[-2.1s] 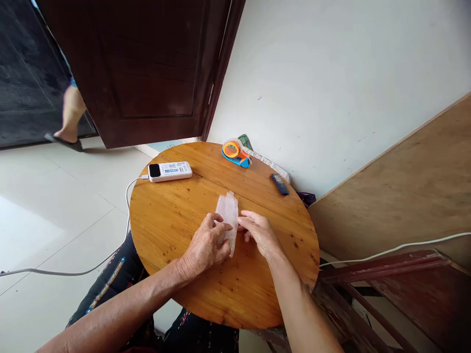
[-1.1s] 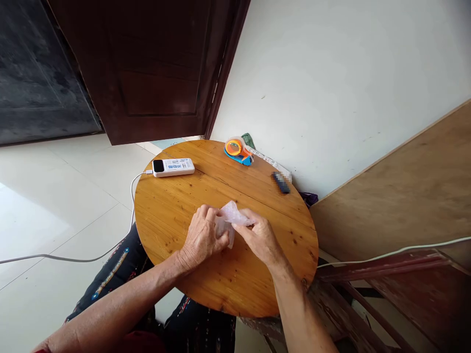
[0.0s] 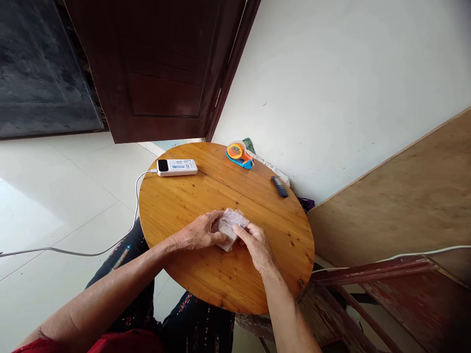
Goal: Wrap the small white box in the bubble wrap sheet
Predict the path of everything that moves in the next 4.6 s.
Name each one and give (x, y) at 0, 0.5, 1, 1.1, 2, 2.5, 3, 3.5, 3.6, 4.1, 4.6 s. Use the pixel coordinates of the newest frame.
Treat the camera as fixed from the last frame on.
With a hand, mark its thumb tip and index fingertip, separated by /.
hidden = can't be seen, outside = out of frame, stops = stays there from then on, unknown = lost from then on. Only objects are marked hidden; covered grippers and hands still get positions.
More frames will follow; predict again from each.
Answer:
small white box: (227, 234) (231, 229) (230, 229) (230, 229) hidden hidden (229, 227) (229, 225) (229, 225) (226, 225) (224, 237)
left hand: (227, 238)/(231, 225) (233, 226)/(228, 204) (232, 224)/(229, 203) (231, 222)/(229, 203) (227, 221)/(228, 205) (229, 221)/(227, 205) (226, 211)/(223, 200) (219, 215)/(220, 201) (221, 218)/(221, 201) (227, 233)/(228, 203) (230, 231)/(237, 203)
right hand: (232, 224)/(231, 227) (239, 217)/(229, 217) (237, 216)/(226, 215) (236, 217)/(228, 214) (234, 237)/(230, 222) (236, 238)/(227, 226) (242, 240)/(238, 230) (246, 236)/(245, 225) (245, 234)/(244, 222) (244, 218)/(239, 218) (254, 190)/(252, 193)

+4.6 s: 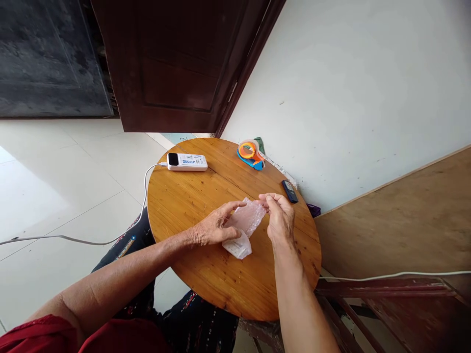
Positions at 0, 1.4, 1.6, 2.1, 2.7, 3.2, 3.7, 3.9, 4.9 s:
pink bubble wrap sheet: (244, 227) (242, 223) (239, 222) (240, 221) (232, 218) (227, 216) (231, 233) (232, 234) (234, 223)
small white box: (237, 243) (240, 240) (240, 240) (240, 240) (240, 240) (240, 240) (240, 240) (240, 237) (282, 238)
left hand: (239, 234)/(247, 205) (217, 207)/(219, 208) (212, 202)/(212, 190) (216, 196)/(215, 187) (230, 239)/(233, 226) (220, 254)/(225, 256) (220, 247)/(228, 218) (221, 257)/(229, 214) (226, 246)/(235, 211)
right hand: (267, 194)/(264, 197) (266, 214)/(267, 214) (270, 216)/(273, 212) (270, 216)/(272, 212) (256, 223)/(252, 216) (251, 220)/(252, 225) (259, 220)/(256, 217) (234, 239)/(234, 216) (241, 228)/(241, 212)

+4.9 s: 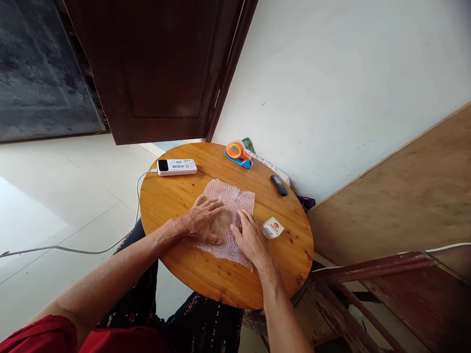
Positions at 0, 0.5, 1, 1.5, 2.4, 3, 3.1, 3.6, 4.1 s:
pink bubble wrap sheet: (227, 220) (226, 221) (224, 220) (224, 220) (227, 221) (232, 212) stops
small white box: (273, 228) (273, 228) (269, 225) (237, 216) (228, 219) stops
left hand: (220, 242)/(227, 208) (210, 238)/(219, 212) (235, 263)/(237, 236) (234, 262)/(238, 235) (211, 245)/(219, 226) (213, 220)/(216, 223) (218, 211)/(221, 214) (227, 214)/(229, 210) (227, 218)/(224, 211)
right hand: (233, 224)/(233, 209) (236, 222)/(238, 214) (260, 220)/(270, 209) (234, 216)/(238, 202) (226, 225)/(228, 207) (248, 226)/(238, 209) (242, 227)/(240, 207) (239, 219)/(240, 221) (238, 220)/(240, 225)

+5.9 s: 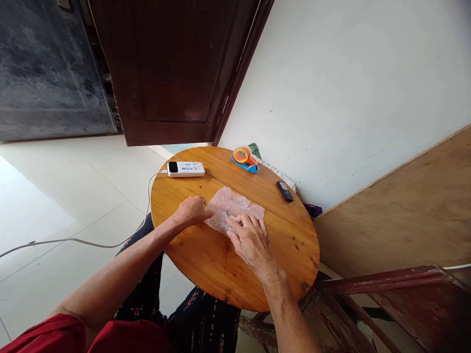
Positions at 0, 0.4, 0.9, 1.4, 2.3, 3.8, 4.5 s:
pink bubble wrap sheet: (233, 211) (239, 210) (245, 219) (247, 222) (236, 208) (241, 215) (245, 208)
left hand: (211, 213)/(206, 211) (224, 216)/(221, 216) (229, 227)/(234, 233) (233, 229)/(238, 226) (236, 229)/(238, 226) (234, 233)/(242, 212) (237, 234)/(247, 224)
right hand: (231, 230)/(227, 222) (231, 229)/(229, 223) (257, 233)/(256, 221) (250, 233)/(262, 224) (238, 224)/(241, 210) (254, 220)/(254, 217) (246, 210)/(247, 210)

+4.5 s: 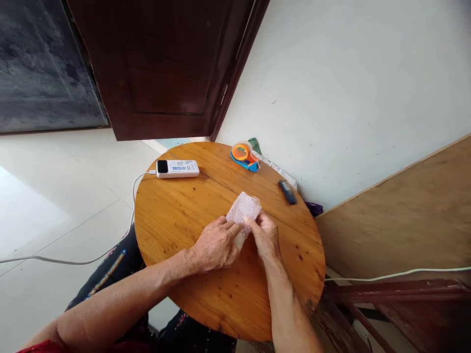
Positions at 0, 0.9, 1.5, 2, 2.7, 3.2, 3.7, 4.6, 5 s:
pink bubble wrap sheet: (244, 214) (233, 247) (237, 232) (235, 235) (234, 234) (235, 237) (234, 235) (233, 237) (229, 233)
left hand: (234, 244)/(245, 232) (229, 243)/(235, 235) (235, 245)/(242, 223) (238, 240)/(234, 207) (237, 230)/(233, 208) (231, 238)/(235, 227) (230, 235)/(234, 230) (224, 231)/(232, 224) (217, 213)/(216, 210)
right hand: (245, 216)/(246, 215) (231, 256)/(233, 244) (242, 229)/(242, 238) (242, 227)/(238, 227) (243, 226)/(235, 226) (243, 225)/(237, 223) (240, 237)/(234, 230) (261, 233)/(257, 240) (239, 240)/(241, 230)

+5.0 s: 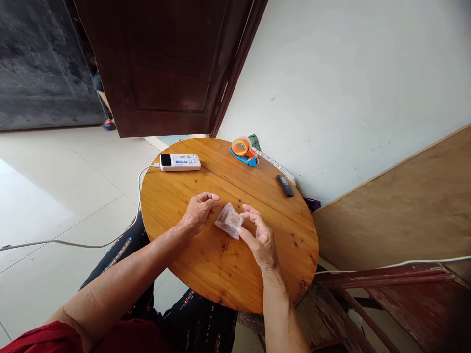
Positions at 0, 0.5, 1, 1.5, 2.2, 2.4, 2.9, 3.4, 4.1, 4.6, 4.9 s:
pink bubble wrap sheet: (230, 221) (232, 222) (232, 221) (234, 221) (231, 229) (231, 230) (233, 229) (234, 221) (235, 221) (234, 215) (235, 208)
small white box: (231, 222) (232, 224) (231, 222) (233, 224) hidden hidden hidden (233, 236) stops
left hand: (218, 202)/(217, 200) (225, 217)/(229, 215) (224, 216)/(228, 214) (225, 219)/(228, 215) (228, 215)/(225, 213) (229, 214)/(231, 210) (227, 206)/(232, 201) (234, 213)/(225, 199) (232, 206)/(226, 210) unknown
right hand: (238, 227)/(240, 218) (241, 219)/(237, 221) (240, 221)/(235, 221) (251, 208)/(247, 210) (261, 188)/(257, 189) (256, 200)/(254, 204) (251, 207)/(245, 216) (255, 207)/(250, 208) (257, 207)/(250, 206) (265, 207)/(262, 209) (266, 207)/(263, 205)

